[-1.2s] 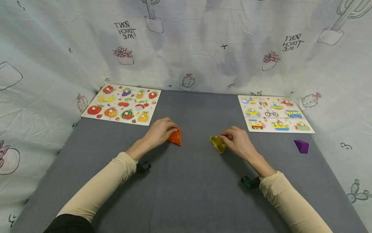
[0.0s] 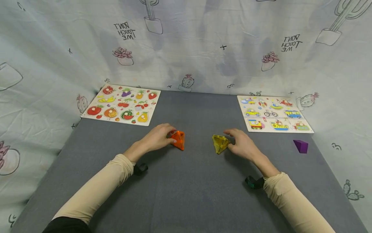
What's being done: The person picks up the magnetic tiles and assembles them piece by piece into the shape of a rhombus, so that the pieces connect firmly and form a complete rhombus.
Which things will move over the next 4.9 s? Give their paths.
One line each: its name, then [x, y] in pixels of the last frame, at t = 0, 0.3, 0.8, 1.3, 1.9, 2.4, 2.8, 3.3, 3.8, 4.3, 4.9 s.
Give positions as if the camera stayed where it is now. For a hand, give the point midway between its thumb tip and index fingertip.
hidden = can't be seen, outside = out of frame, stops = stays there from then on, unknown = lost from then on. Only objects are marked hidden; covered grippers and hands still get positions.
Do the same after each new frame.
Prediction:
orange magnetic tile pyramid: [178, 140] [179, 140] [183, 142] [188, 144] [191, 146] [193, 148] stops
yellow magnetic tile pyramid: [220, 143] [220, 143] [218, 144] [214, 146] [209, 147] [208, 148] stops
left hand: [175, 137] [175, 139] [180, 142] [184, 144] [188, 146] [190, 147] stops
right hand: [226, 138] [222, 142] [220, 144] [215, 145] [211, 148] stops

